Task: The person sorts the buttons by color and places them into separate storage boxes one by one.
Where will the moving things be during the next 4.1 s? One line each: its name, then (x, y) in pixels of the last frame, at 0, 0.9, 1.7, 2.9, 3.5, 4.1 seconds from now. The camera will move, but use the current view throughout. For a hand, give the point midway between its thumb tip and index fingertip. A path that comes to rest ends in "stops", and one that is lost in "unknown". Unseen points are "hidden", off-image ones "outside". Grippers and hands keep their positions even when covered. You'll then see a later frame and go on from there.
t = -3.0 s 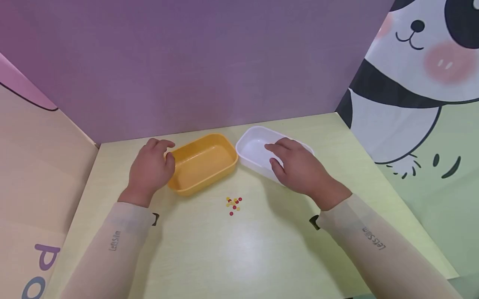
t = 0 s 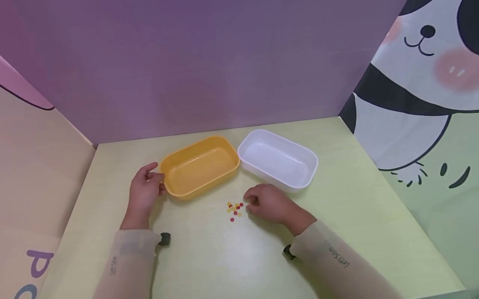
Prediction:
small red button: (241, 204) (241, 204) (243, 205) (256, 171) (266, 158) (275, 154)
right hand: (256, 201) (251, 204) (254, 205) (267, 170) (277, 156) (285, 153)

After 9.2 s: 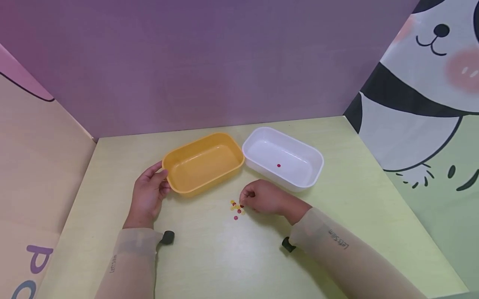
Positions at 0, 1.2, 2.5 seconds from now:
small yellow button: (241, 203) (238, 184) (230, 153)
right hand: (253, 201) (251, 184) (242, 156)

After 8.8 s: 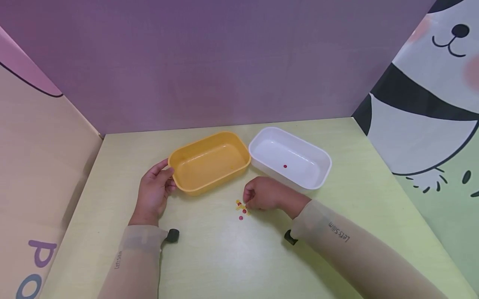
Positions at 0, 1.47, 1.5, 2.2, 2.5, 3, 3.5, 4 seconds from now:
small red button: (247, 206) (246, 206) (246, 206) (247, 206) (248, 203) (253, 194) (263, 177) (271, 163)
right hand: (257, 203) (259, 206) (259, 206) (260, 203) (262, 198) (268, 190) (277, 175) (282, 162)

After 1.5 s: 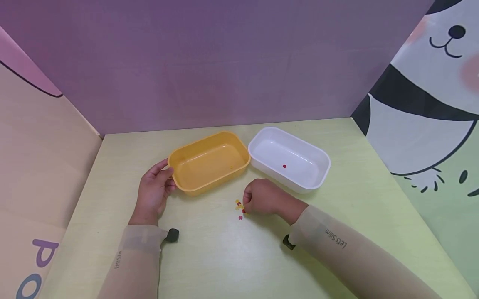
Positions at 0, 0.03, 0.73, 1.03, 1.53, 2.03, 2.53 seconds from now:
small red button: (245, 206) (245, 206) (246, 206) (247, 202) (252, 194) (262, 177) (269, 163)
right hand: (258, 206) (258, 206) (259, 202) (261, 198) (267, 189) (276, 175) (281, 162)

